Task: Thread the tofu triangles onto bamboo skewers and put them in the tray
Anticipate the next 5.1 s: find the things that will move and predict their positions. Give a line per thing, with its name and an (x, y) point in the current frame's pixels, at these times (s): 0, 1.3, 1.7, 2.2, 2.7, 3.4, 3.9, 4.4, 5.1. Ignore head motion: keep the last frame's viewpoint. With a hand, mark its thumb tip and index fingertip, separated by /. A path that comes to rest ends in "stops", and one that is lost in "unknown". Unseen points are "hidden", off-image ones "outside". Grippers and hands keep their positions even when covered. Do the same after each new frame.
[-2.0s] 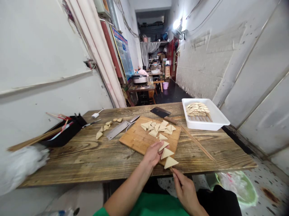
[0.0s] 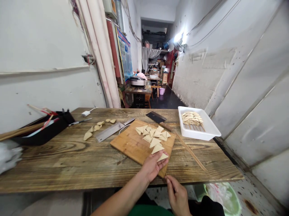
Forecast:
bamboo skewer loaded with three tofu triangles: (158, 149) (198, 110) (195, 115) (193, 116) (193, 116) (193, 116) hidden hidden hidden
bamboo skewer: hidden hidden hidden hidden (186, 147) (185, 147) (168, 158) (160, 163) (161, 163)
left hand: (162, 152)/(164, 152) (150, 154)/(148, 148) (150, 155)/(148, 150) (150, 146)/(150, 141) (158, 136)/(161, 132) (155, 137)/(154, 134) (151, 142)/(150, 138) (150, 142)/(149, 140) (150, 142)/(149, 141)
right hand: (169, 182)/(165, 177) (204, 122)/(205, 124) (200, 120)/(203, 119) (195, 155)/(196, 158) (199, 155)/(198, 158) (192, 160)/(191, 161) (176, 180)/(172, 172) (173, 189)/(167, 177) (173, 188)/(168, 176)

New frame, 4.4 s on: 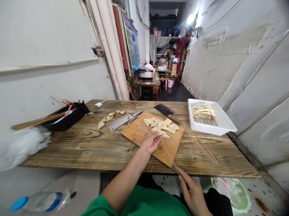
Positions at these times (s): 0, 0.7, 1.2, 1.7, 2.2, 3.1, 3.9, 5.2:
bamboo skewer: (168, 154) (169, 154) (170, 154) (171, 155) (171, 154) (173, 155) (173, 153) (177, 153)
tofu triangle: (158, 134) (160, 134) (161, 134) (162, 135) (163, 135) (167, 139) (171, 142) (177, 150)
left hand: (158, 134)/(157, 131) (158, 133)/(157, 132) (159, 135)/(158, 133) (160, 135)/(159, 134) (161, 136)/(159, 134) (165, 137)/(165, 137) (169, 140)/(168, 140) (176, 147)/(176, 149)
right hand: (181, 179)/(175, 167) (181, 178)/(176, 167) (181, 179)/(176, 168) (182, 181)/(177, 169) (184, 182)/(178, 169) (183, 178)/(178, 164) (186, 179)/(179, 165) (184, 173)/(179, 167)

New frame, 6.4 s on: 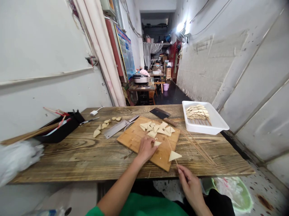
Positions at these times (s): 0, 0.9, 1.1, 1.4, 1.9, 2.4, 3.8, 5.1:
bamboo skewer: (174, 155) (175, 157) (174, 157) (175, 157) (174, 157) (176, 157) (168, 161) (168, 159)
tofu triangle: (174, 156) (176, 159) (175, 159) (176, 158) (174, 158) (176, 158) (168, 162) (169, 162)
tofu triangle: (157, 143) (159, 149) (159, 149) (160, 141) (157, 138) (159, 141) (158, 142) (164, 146)
left hand: (156, 146)/(154, 143) (157, 151)/(159, 148) (156, 152)/(159, 148) (158, 145)/(159, 144) (159, 140)/(158, 137) (161, 144)/(162, 139) (158, 140)/(160, 141) (163, 144)/(164, 146)
right hand: (180, 171)/(176, 166) (182, 174)/(177, 169) (181, 174)/(177, 169) (181, 174)/(178, 169) (180, 173)/(176, 169) (181, 174)/(177, 169) (176, 179)/(171, 172) (177, 179)/(172, 172)

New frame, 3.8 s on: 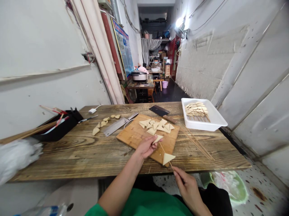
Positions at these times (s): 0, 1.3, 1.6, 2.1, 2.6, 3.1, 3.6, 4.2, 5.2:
bamboo skewer: (168, 157) (167, 155) (167, 153) (166, 154) (167, 155) (168, 154) (173, 150) (174, 151) (169, 153)
tofu triangle: (168, 158) (169, 158) (168, 157) (167, 158) (167, 158) (168, 156) (173, 152) (174, 153) (169, 154)
tofu triangle: (158, 139) (163, 142) (163, 141) (163, 143) (163, 144) (166, 148) (170, 144) (171, 146) (166, 146)
left hand: (157, 136)/(160, 138) (163, 141)/(164, 143) (161, 138)/(164, 135) (161, 138)/(161, 139) (162, 140)/(163, 141) (166, 143)/(167, 144) (157, 134)/(156, 129) (157, 130)/(159, 125) (149, 128)/(156, 133)
right hand: (176, 174)/(171, 168) (176, 174)/(171, 167) (175, 174)/(170, 166) (174, 174)/(169, 168) (174, 175)/(168, 168) (174, 172)/(169, 165) (179, 165)/(176, 160) (180, 168)/(177, 163) (176, 169)/(172, 164)

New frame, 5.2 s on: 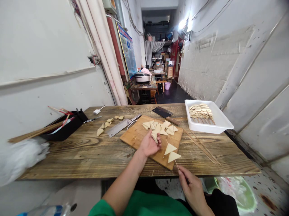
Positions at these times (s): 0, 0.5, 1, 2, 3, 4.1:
tofu triangle: (154, 137) (160, 142) (160, 142) (162, 141) (162, 141) (165, 143)
left hand: (153, 130)/(160, 135) (157, 136)/(164, 138) (155, 137)/(161, 137) (160, 139)/(161, 139) (161, 139)/(162, 139) (164, 141)/(165, 142)
right hand: (181, 173)/(176, 167) (181, 176)/(175, 169) (180, 177)/(175, 170) stops

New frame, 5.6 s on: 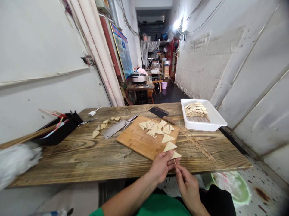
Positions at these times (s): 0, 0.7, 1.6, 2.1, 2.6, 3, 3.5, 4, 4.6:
bamboo skewer: (172, 151) (170, 155) (168, 158) (171, 156) (170, 156) (201, 112) (195, 109) hidden hidden
tofu triangle: (175, 155) (172, 161) (171, 163) (172, 159) (171, 158) (200, 111) hidden hidden hidden
tofu triangle: (170, 146) (170, 150) (167, 154) (169, 151) (167, 151) (197, 106) hidden hidden hidden
tofu triangle: (167, 139) (164, 142) (164, 144) (167, 144) (164, 144) (194, 101) hidden hidden hidden
left hand: (174, 152)/(176, 153) (168, 145)/(171, 146) (163, 140)/(165, 141) (166, 141)/(168, 141) (156, 137)/(165, 136) (156, 142)/(157, 140) (156, 144)/(157, 142) (155, 136)/(152, 130) (162, 134)/(161, 130)
right hand: (178, 171)/(174, 167) (178, 175)/(173, 170) (177, 177)/(173, 172) (178, 172)/(173, 168) (181, 177)/(177, 173) (208, 125)/(207, 127) (195, 109)/(198, 108) (198, 147)/(198, 149) (201, 146)/(201, 149)

